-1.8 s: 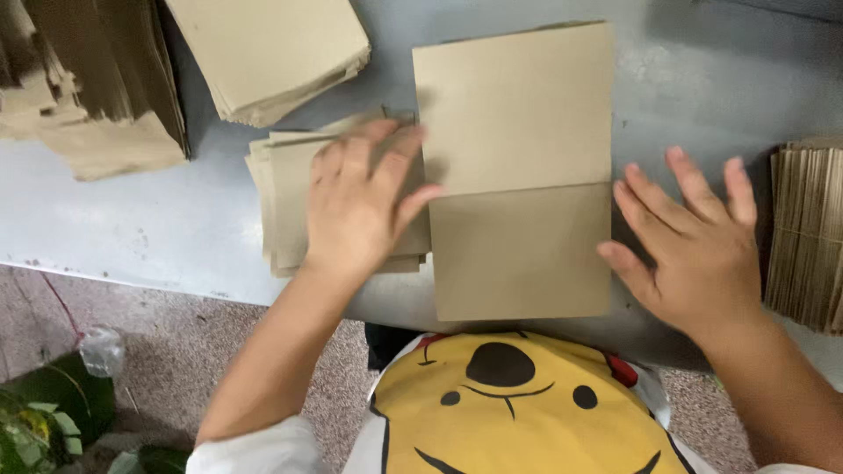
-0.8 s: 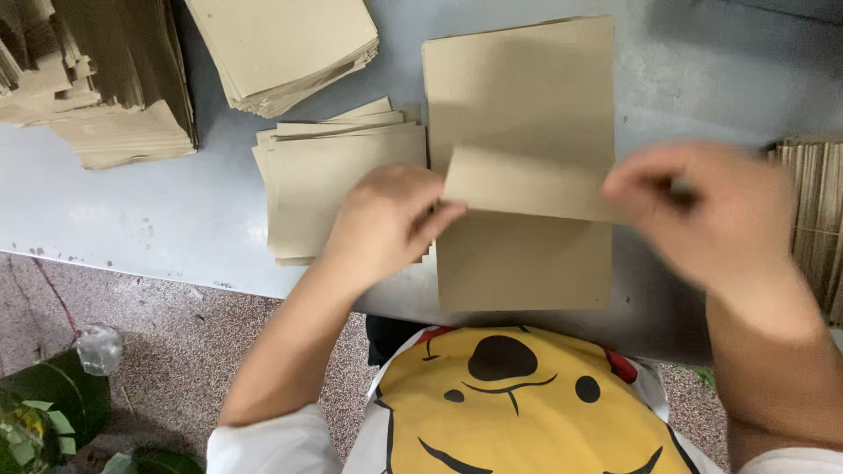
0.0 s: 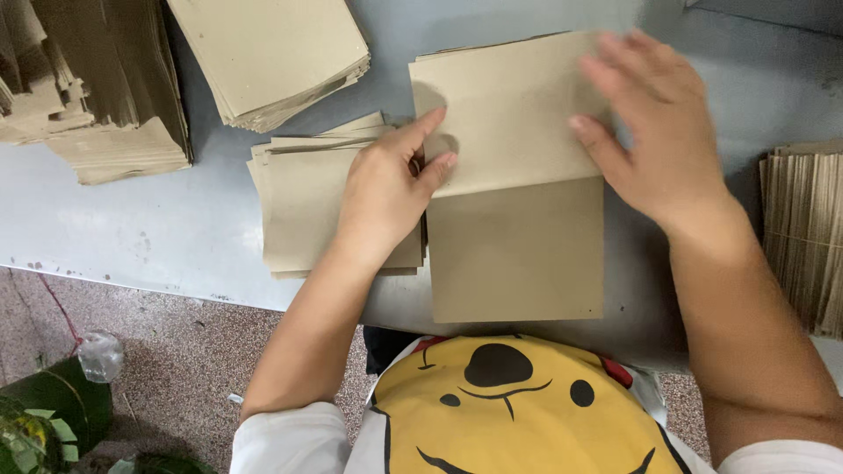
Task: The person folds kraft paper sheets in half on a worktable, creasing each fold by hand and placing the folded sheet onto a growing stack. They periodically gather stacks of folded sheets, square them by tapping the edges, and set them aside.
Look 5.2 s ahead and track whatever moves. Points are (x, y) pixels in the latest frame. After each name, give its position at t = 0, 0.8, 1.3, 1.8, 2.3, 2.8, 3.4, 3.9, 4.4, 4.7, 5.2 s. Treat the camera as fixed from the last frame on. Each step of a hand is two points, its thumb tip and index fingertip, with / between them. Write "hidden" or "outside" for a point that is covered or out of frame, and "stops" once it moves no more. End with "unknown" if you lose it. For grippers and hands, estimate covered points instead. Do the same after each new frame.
kraft paper sheet: (507, 118) (499, 137) (511, 128) (541, 95) (536, 197) (530, 232) (525, 330) (517, 323) (339, 193) (310, 196) (302, 193)
kraft paper sheet: (516, 250) (516, 250) (516, 250) (516, 250) (516, 250) (516, 250) (516, 250) (516, 250) (516, 250) (516, 250) (513, 175)
small stack of folded kraft sheets: (337, 203) (337, 203) (337, 203) (337, 203) (337, 203) (337, 203) (337, 203) (337, 203) (338, 201) (307, 201) (304, 199)
left hand: (451, 161)/(437, 108) (404, 47)/outside (480, 194)/(501, 142) (470, 170)/(491, 109) (483, 240)/(493, 204) (468, 243)/(471, 218) (517, 314)/(499, 320) (443, 350)/(444, 279) (354, 271)/(344, 229) (350, 289)/(327, 229) (436, 285)/(464, 254)
right hand: (577, 126)/(598, 61) (581, 141)/(567, 129) (560, 215)/(556, 188) (614, 158)/(718, 8) (556, 188)/(555, 157) (589, 206)/(566, 192) (546, 277)/(555, 274) (580, 273)/(598, 256) (532, 326)/(530, 288) (537, 326)/(528, 287) (569, 322)/(532, 265)

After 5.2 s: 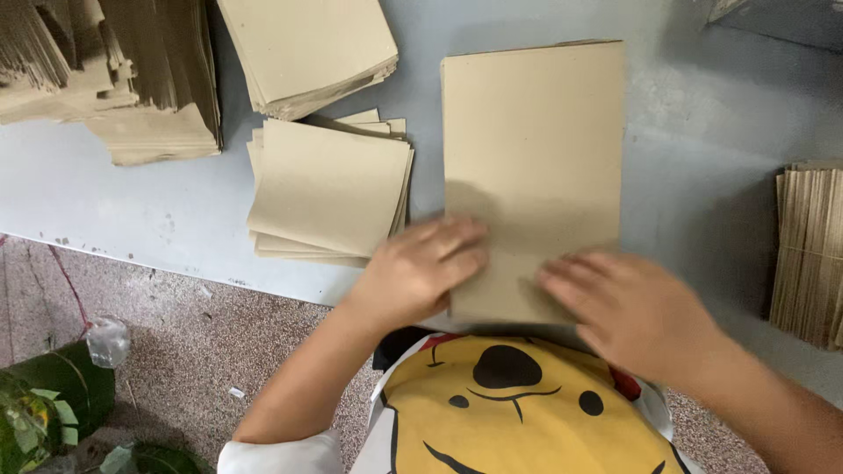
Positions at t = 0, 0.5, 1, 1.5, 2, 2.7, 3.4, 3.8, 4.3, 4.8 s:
kraft paper sheet: (532, 180) (546, 119) (533, 119) (555, 153) (332, 184) stops
kraft paper sheet: hidden (532, 259) (532, 259) (532, 259) (532, 259) (532, 259) (535, 181) (533, 120) (533, 119) (545, 123)
left hand: (450, 285)/(480, 255) (460, 178)/(448, 152) (473, 195)/(470, 163) (463, 213)/(469, 195) (297, 242)/(309, 214) (490, 325)/(483, 306) (479, 283)/(479, 197) (488, 194)/(525, 155) (482, 189)/(499, 154) (477, 193)/(496, 160)
right hand: (580, 330)/(546, 270) (609, 172)/(642, 123) (582, 170)/(585, 140) (540, 212)/(521, 194) (563, 329)/(563, 290) (564, 331)/(551, 290) (608, 249)/(609, 239) (591, 74)/(584, 63) (589, 70)/(591, 57) (541, 200)/(529, 190)

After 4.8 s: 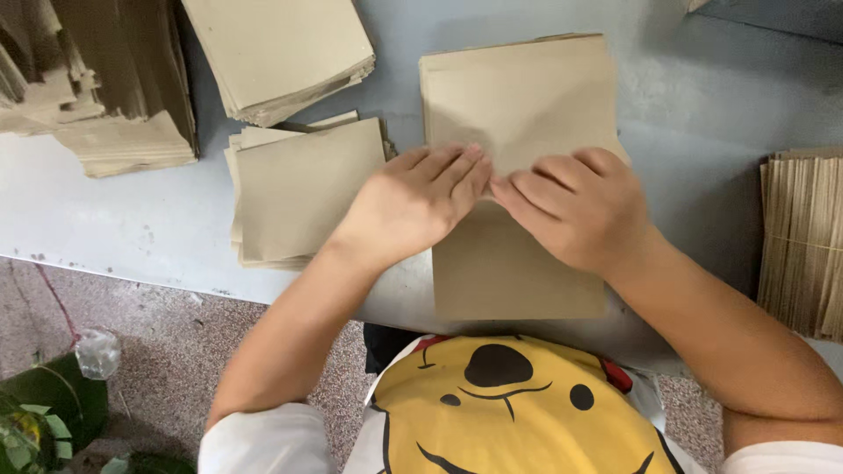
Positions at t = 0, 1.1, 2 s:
kraft paper sheet: (522, 118) (294, 199) (294, 199)
left hand: (459, 191)/(476, 157) (477, 337)/(472, 306) (466, 332)/(469, 293)
right hand: (523, 195)/(510, 186) (554, 328)/(539, 290) (561, 328)/(546, 284)

